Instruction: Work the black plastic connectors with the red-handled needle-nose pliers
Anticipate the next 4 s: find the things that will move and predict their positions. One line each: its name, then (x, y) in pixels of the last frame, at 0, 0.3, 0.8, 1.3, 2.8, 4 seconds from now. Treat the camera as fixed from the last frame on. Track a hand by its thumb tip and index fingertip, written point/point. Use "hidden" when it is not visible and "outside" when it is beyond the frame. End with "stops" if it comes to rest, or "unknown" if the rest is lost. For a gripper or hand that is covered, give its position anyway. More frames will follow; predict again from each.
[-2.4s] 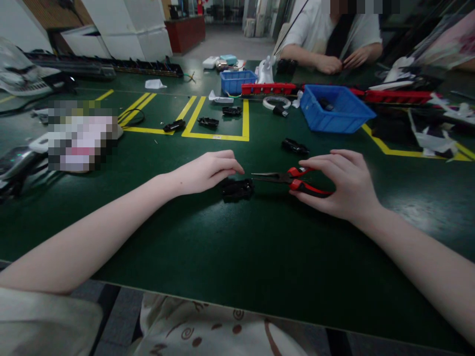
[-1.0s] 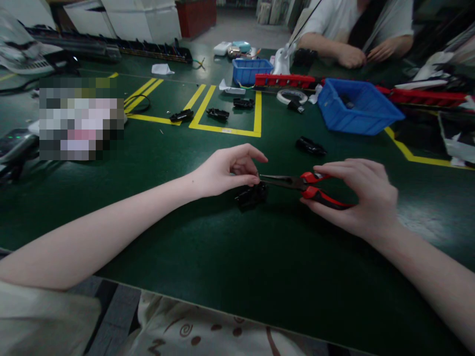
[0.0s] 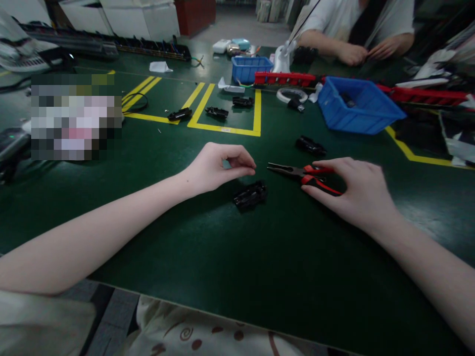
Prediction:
left hand: (254, 173)/(252, 169) (262, 182)/(260, 182) (259, 184)/(253, 183) (254, 202)/(258, 183) (255, 210)/(258, 186) (248, 206)/(255, 189)
right hand: (307, 184)/(311, 164) (295, 185)/(279, 170) (262, 174)/(250, 175) (265, 180)/(262, 183) (268, 185)/(265, 189) (263, 197)/(259, 201)

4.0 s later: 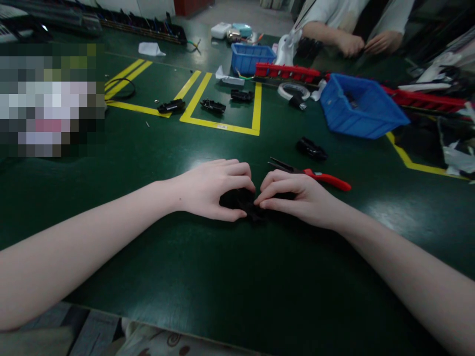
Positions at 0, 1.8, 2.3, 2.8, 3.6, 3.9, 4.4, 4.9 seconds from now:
red-handled needle-nose pliers: (307, 174) (307, 174) (307, 174) (307, 174) (310, 189) (312, 191) (302, 198) (300, 200)
black plastic connector: (240, 202) (246, 204) (249, 204) (244, 194) (243, 187) stops
left hand: (244, 214)/(251, 195) (248, 212)/(262, 201) (250, 213)/(259, 201) (250, 206)/(251, 193) (250, 200)/(255, 186) (250, 200)/(253, 185) (249, 204)/(251, 189) (249, 204)/(252, 189)

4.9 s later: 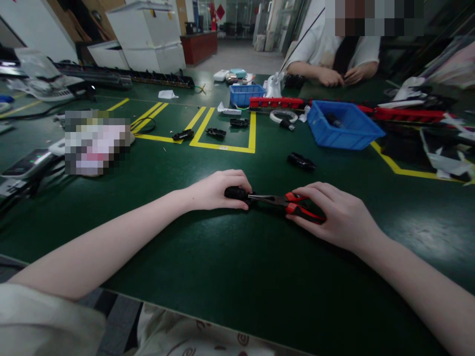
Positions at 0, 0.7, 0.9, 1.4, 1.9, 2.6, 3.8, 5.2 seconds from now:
red-handled needle-nose pliers: (289, 203) (291, 202) (291, 204) (287, 200) (291, 200) (292, 203) (293, 204) (297, 211)
black plastic connector: (239, 195) (240, 195) (240, 196) (240, 192) (241, 193) (245, 196) (247, 199) (247, 212)
left hand: (247, 208)/(250, 196) (246, 208)/(249, 197) (246, 209)/(250, 197) (245, 205)/(249, 194) (248, 203)/(249, 194) (251, 209)/(250, 194) (254, 210)/(251, 191) (249, 223)/(256, 203)
right hand: (292, 214)/(291, 195) (293, 213)/(294, 192) (294, 214)/(293, 194) (292, 212)/(291, 187) (292, 211)/(294, 195) (292, 215)/(290, 197) (295, 215)/(290, 198) (304, 216)/(298, 201)

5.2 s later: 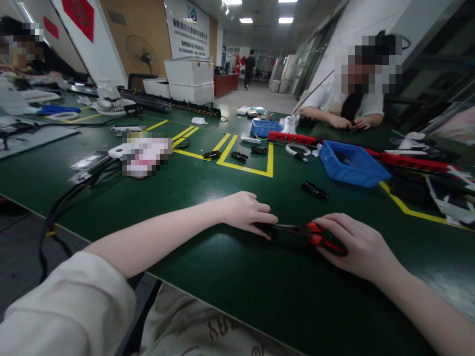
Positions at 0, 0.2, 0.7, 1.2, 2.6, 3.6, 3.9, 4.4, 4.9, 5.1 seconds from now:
red-handled needle-nose pliers: (312, 233) (311, 232) (311, 232) (315, 226) (311, 220) stops
black plastic connector: (266, 228) (265, 226) (264, 224) (264, 221) (264, 211) stops
left hand: (268, 238)/(274, 222) (267, 234)/(274, 218) (267, 235)/(272, 219) (268, 231)/(272, 216) (268, 220)/(274, 201) (267, 220)/(270, 208) (267, 220)/(269, 209) (267, 222)/(270, 208) (266, 216)/(270, 207) (265, 216)/(270, 209)
right hand: (318, 239)/(313, 224) (317, 238)/(313, 221) (318, 238)/(314, 223) (320, 233)/(317, 217) (313, 228)/(312, 210) (313, 231)/(311, 214) (310, 233)/(309, 216) stops

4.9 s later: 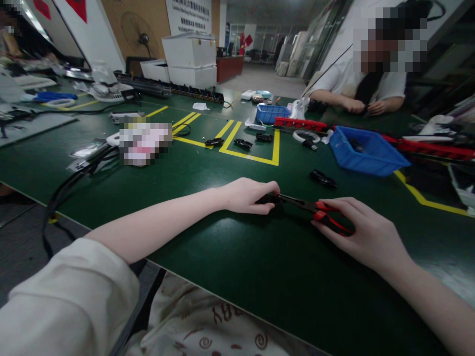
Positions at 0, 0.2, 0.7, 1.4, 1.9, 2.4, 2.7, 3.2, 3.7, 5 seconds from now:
red-handled needle-nose pliers: (318, 211) (317, 211) (318, 211) (317, 214) (313, 216) (317, 218) (317, 220) (315, 213) (327, 218) (321, 221)
black plastic connector: (269, 199) (268, 200) (267, 199) (268, 202) (266, 203) (266, 206) (267, 207) (268, 198) (275, 206) (273, 209)
left hand: (272, 206)/(276, 196) (270, 205)/(276, 198) (269, 204)/(276, 198) (276, 213)/(275, 199) (271, 214)/(272, 202) (271, 215)/(270, 205) (271, 216)/(270, 206) (280, 209)/(274, 200) (286, 223)/(284, 207) (284, 224)/(283, 209)
right hand: (318, 222)/(319, 205) (317, 224)/(316, 206) (317, 223)/(316, 205) (317, 225)/(317, 207) (316, 228)/(314, 211) (323, 229)/(317, 210) (319, 231)/(315, 215) (315, 224)/(318, 208) (329, 223)/(328, 211) (310, 227)/(321, 222)

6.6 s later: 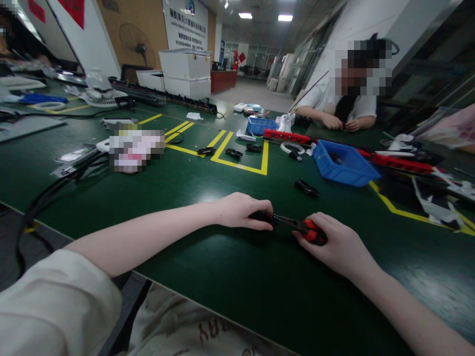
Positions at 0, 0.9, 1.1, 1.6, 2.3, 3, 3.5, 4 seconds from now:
left hand: (270, 229)/(269, 217) (270, 233)/(271, 219) (269, 232)/(272, 224) (262, 221)/(277, 221) (262, 220)/(276, 221) (266, 228)/(275, 222) (266, 229)/(276, 221) (270, 230)/(278, 222)
right hand: (296, 234)/(305, 231) (300, 230)/(307, 224) (302, 230)/(308, 223) (301, 230)/(306, 222) stops

